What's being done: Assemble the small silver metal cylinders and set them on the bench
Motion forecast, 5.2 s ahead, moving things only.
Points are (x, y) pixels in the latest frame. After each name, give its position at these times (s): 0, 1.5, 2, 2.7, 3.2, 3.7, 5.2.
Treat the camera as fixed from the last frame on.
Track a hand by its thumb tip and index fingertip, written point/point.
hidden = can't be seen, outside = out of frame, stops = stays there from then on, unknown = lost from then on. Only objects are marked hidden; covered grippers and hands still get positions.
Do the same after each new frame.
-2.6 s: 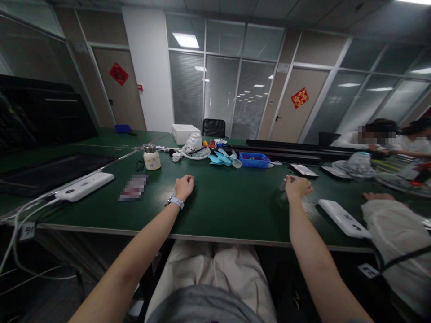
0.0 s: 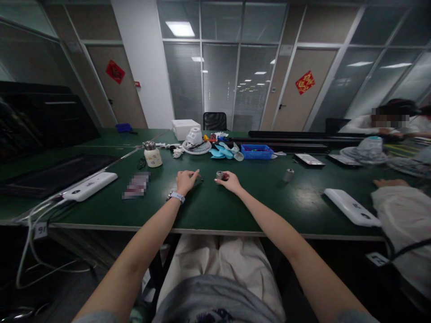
small silver metal cylinder: (221, 176) (267, 156) (306, 180) (303, 184) stops
right hand: (215, 180)/(219, 174) (262, 155)/(275, 149) (299, 178)/(314, 172) (201, 180)/(203, 180) (202, 180)/(204, 180) (298, 167)/(299, 167) (273, 172)/(276, 169)

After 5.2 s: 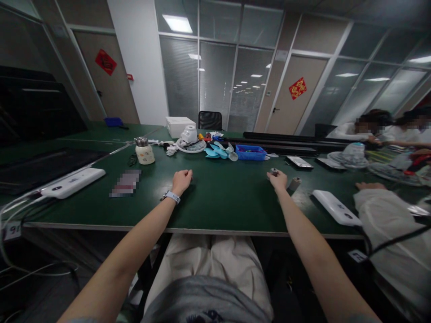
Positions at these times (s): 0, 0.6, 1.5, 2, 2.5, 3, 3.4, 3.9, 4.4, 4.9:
small silver metal cylinder: (275, 174) (210, 175) (218, 175) (227, 175) (228, 172) (227, 174) (243, 167) (280, 173) (280, 178) (280, 178)
left hand: (191, 171)/(192, 178) (210, 170)/(210, 170) (191, 171)/(192, 177) stops
right hand: (266, 173)/(269, 170) (204, 179)/(205, 172) (217, 172)/(217, 171) (225, 170)/(223, 168) (230, 167)/(223, 168) (226, 167)/(221, 169) (244, 164)/(236, 162) (276, 169)/(280, 169) (243, 164)/(245, 160) (201, 173)/(202, 174)

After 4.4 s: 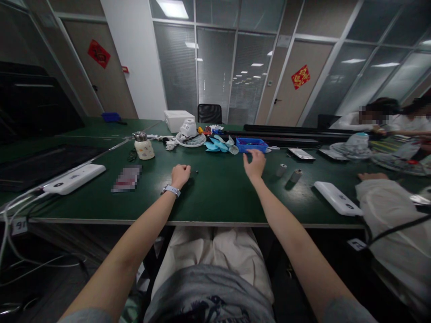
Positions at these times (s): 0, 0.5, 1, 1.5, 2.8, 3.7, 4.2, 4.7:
small silver metal cylinder: (296, 176) (296, 176) hidden hidden (211, 170) (220, 170) (220, 170) (225, 169)
left hand: (188, 167)/(190, 173) (188, 166)/(190, 174) (188, 167)/(190, 174) (189, 167)/(190, 174) (208, 167)/(209, 165) (198, 173)/(197, 171) (190, 167)/(194, 170) (189, 165)/(193, 169)
right hand: (244, 157)/(246, 153) (201, 167)/(202, 168) (288, 160)/(289, 161) (284, 162)/(286, 164) (203, 174)/(205, 169) (215, 175)/(219, 169) (214, 176)/(219, 170) (223, 170)/(224, 167)

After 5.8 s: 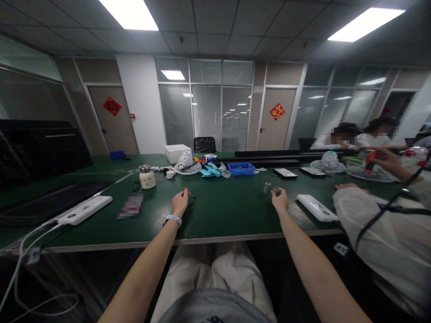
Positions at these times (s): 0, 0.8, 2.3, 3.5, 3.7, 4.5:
small silver metal cylinder: (267, 188) (267, 188) (267, 188) (206, 193) (206, 193) (217, 193)
left hand: (186, 189)/(190, 195) (183, 191)/(187, 195) (183, 191)/(187, 195) (201, 193)/(202, 190) (203, 192)/(203, 190) (196, 195)/(193, 197)
right hand: (273, 192)/(277, 189) (193, 196)/(196, 197) (278, 186)/(284, 184) (200, 199)/(202, 185) (201, 198)/(204, 187) (210, 198)/(216, 191)

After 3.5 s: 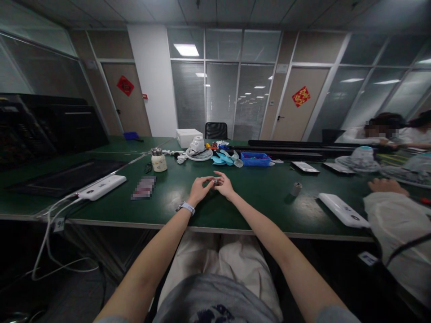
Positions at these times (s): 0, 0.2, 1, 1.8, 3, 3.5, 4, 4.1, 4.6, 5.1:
small silver metal cylinder: (217, 181) (217, 181) (229, 182) (231, 182) (281, 182) stops
tiny dark metal part: hidden hidden (206, 185) (204, 186) (204, 186) (204, 186) (220, 175) (245, 168) (284, 176) hidden
left hand: (213, 181)/(213, 178) (214, 180)/(215, 178) (207, 183)/(203, 184) (194, 178)/(197, 182) (196, 179)/(198, 185) stops
right hand: (211, 188)/(214, 173) (212, 186)/(215, 175) (221, 187)/(228, 180) (233, 176)/(229, 178) (278, 181)/(286, 178) (221, 178)/(221, 176) (222, 174)/(222, 176) (246, 168)/(245, 168) (287, 175)/(288, 177) (290, 180)/(299, 176)

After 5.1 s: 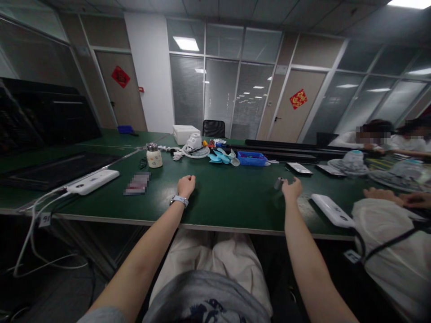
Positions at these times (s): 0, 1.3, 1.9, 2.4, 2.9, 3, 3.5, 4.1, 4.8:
small silver metal cylinder: hidden (214, 181) (223, 181) (230, 181) (229, 178) (230, 178) (230, 178) (234, 173) (296, 189)
tiny dark metal part: hidden (209, 173) (204, 184) stops
left hand: (193, 176)/(195, 183) (207, 174)/(207, 174) (203, 177)/(202, 180) (200, 175)/(202, 181) (197, 177)/(199, 183) stops
right hand: (285, 180)/(294, 177) (209, 185)/(214, 180) (219, 181)/(224, 178) (232, 174)/(226, 176) (233, 173)/(225, 174) (233, 173)/(225, 174) (232, 173)/(223, 176) (232, 171)/(234, 170) (292, 190)/(301, 186)

